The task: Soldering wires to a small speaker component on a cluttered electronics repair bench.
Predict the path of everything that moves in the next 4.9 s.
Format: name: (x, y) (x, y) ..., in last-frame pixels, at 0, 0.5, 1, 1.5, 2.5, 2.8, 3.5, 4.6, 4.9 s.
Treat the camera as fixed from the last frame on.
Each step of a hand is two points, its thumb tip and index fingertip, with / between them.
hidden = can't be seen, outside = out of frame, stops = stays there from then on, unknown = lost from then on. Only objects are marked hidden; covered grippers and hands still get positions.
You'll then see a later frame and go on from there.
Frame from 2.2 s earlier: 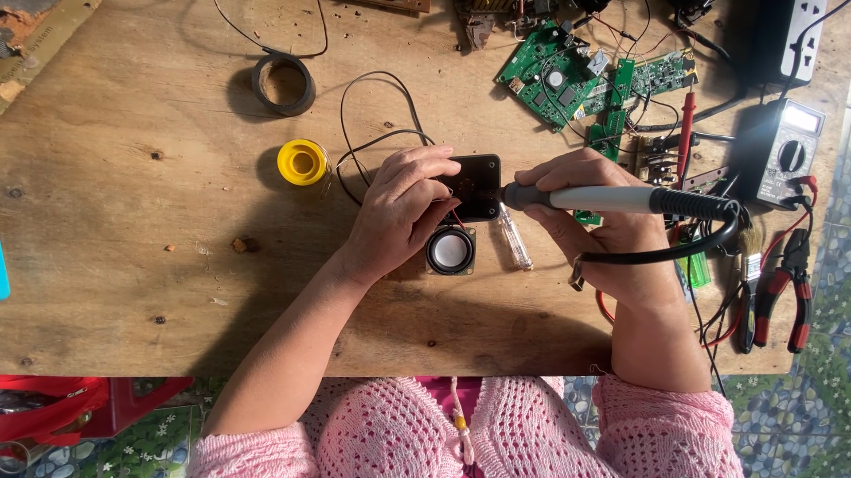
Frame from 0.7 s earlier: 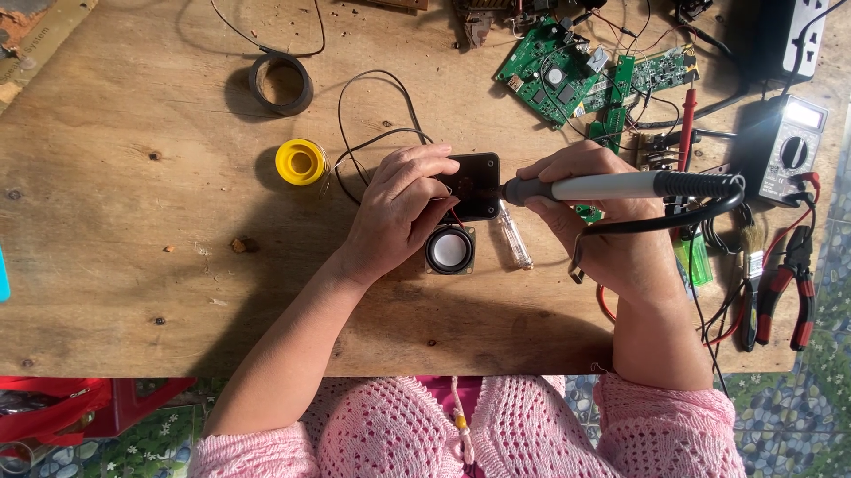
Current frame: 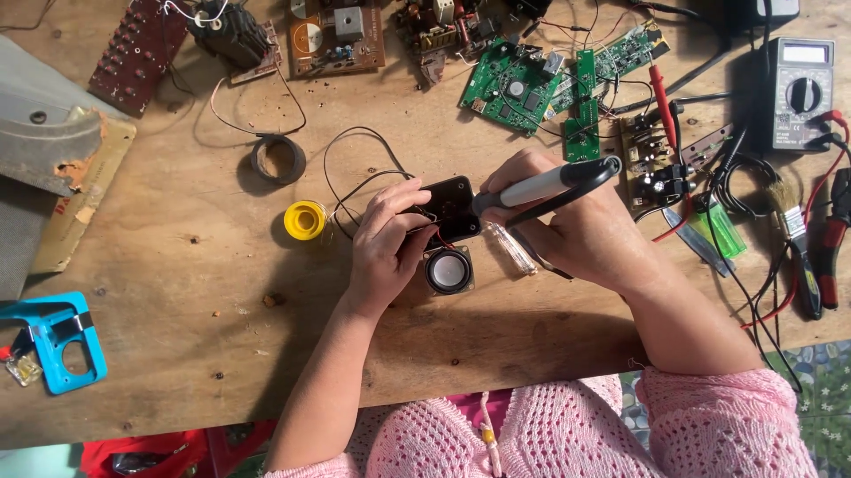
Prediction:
grey and white soldering iron: (535, 189) (540, 183) (537, 199) (545, 195) (540, 200) (543, 199) (550, 206) (527, 318) (533, 321)
right hand: (489, 212)/(494, 199) (497, 206)/(495, 191) (495, 216)/(494, 203) (507, 208)/(498, 196) (499, 215)/(495, 200) (502, 217)/(492, 205) (502, 223)/(499, 207) (502, 290)/(472, 291) (511, 296)/(478, 297)

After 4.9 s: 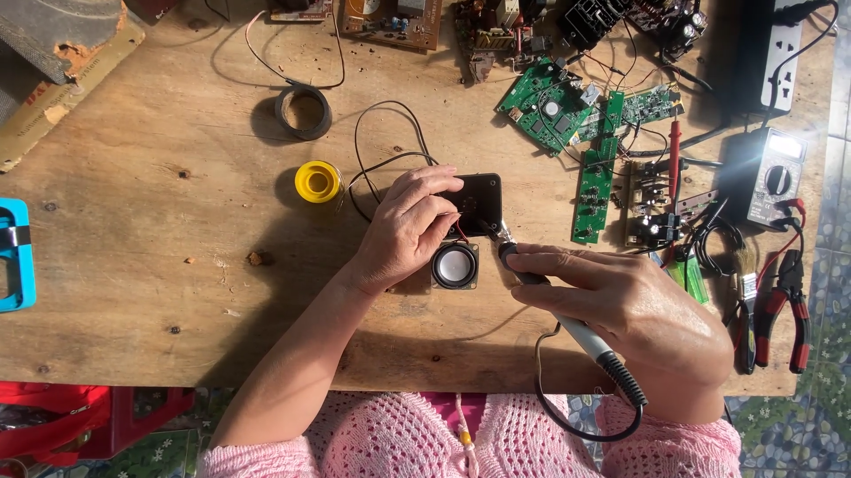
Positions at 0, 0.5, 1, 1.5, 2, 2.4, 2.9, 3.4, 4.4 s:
grey and white soldering iron: (570, 323) (569, 320) (564, 315) (562, 304) (563, 289) (568, 282) (570, 294) (583, 281) (579, 274)
right hand: (551, 295)/(517, 290) (552, 294)/(513, 290) (549, 284)/(504, 279) (526, 287)/(505, 274) (528, 284)/(516, 255) (522, 280)/(518, 251) (531, 275)/(514, 264) (525, 280)/(531, 252) (531, 274)/(527, 255)

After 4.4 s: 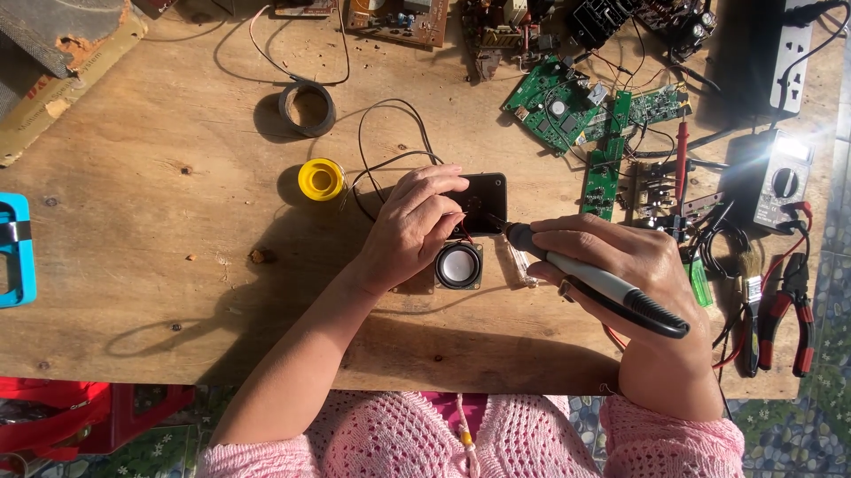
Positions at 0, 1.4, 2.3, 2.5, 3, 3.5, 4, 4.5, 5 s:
grey and white soldering iron: (589, 276) (546, 304) (615, 273) (612, 271) (599, 259) (605, 256) (607, 251) (616, 237) (616, 240)
right hand: (540, 276)/(537, 256) (495, 285)/(512, 259) (557, 265)/(561, 243) (558, 266)/(559, 246) (547, 256)/(541, 236) (549, 250)/(541, 224) (546, 245)/(544, 221) (556, 239)/(557, 218) (554, 239)/(555, 221)

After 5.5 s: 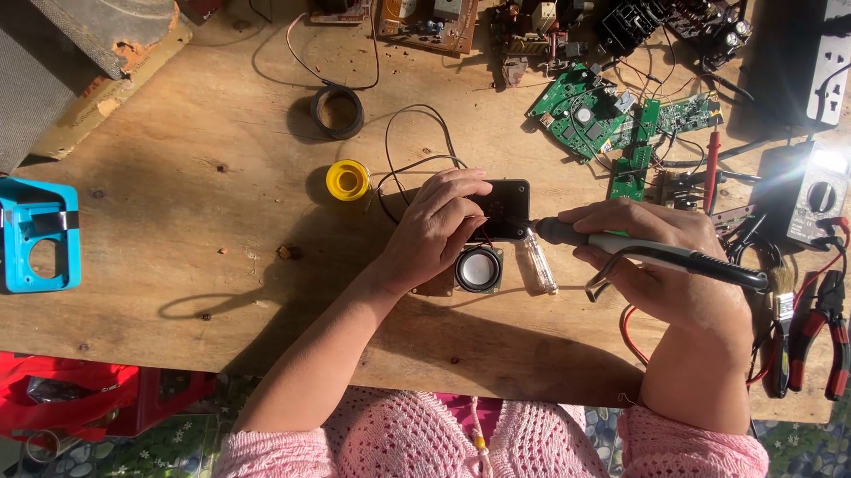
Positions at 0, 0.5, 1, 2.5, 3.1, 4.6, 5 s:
grey and white soldering iron: (640, 248) (634, 252) (631, 252) (628, 261) (628, 262) (622, 257) (619, 259)
right hand: (573, 250)/(573, 223) (575, 249)/(571, 227) (572, 250)/(569, 228) (568, 261)/(575, 246) (570, 265)/(577, 250) (574, 260)/(571, 240) (572, 263)/(567, 242)

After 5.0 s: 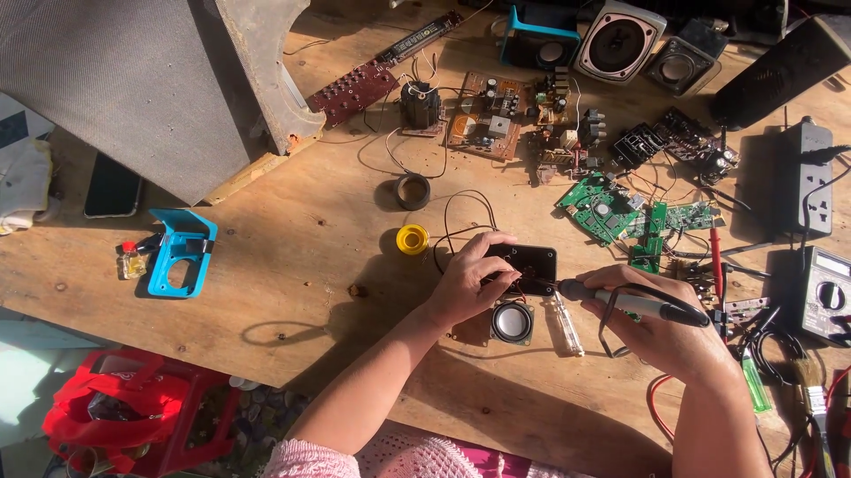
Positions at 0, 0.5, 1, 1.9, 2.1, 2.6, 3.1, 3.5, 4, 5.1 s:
grey and white soldering iron: (626, 301) (625, 303) (625, 305) (620, 311) (618, 312) (613, 314) (611, 315) (609, 321) stops
right hand: (589, 303)/(585, 287) (587, 306)/(586, 289) (589, 307)/(583, 291) (583, 312)/(582, 299) (580, 313)/(582, 298) (583, 315)/(580, 299) (580, 317)/(581, 299) (575, 316)/(579, 307) (576, 320)/(576, 300) (575, 322)/(572, 301)

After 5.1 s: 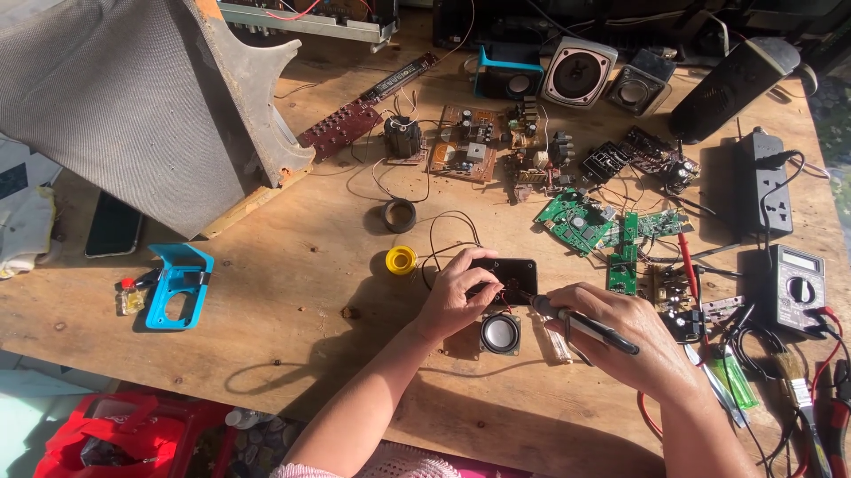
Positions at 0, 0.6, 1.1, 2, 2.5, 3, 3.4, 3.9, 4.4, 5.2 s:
right hand: (554, 325)/(550, 306) (554, 324)/(549, 305) (554, 325)/(549, 306) (554, 327)/(546, 308) (562, 327)/(546, 309) (551, 328)/(550, 311) (556, 324)/(559, 318) (564, 322)/(572, 318) (570, 336)/(559, 317) (550, 329)/(552, 320)

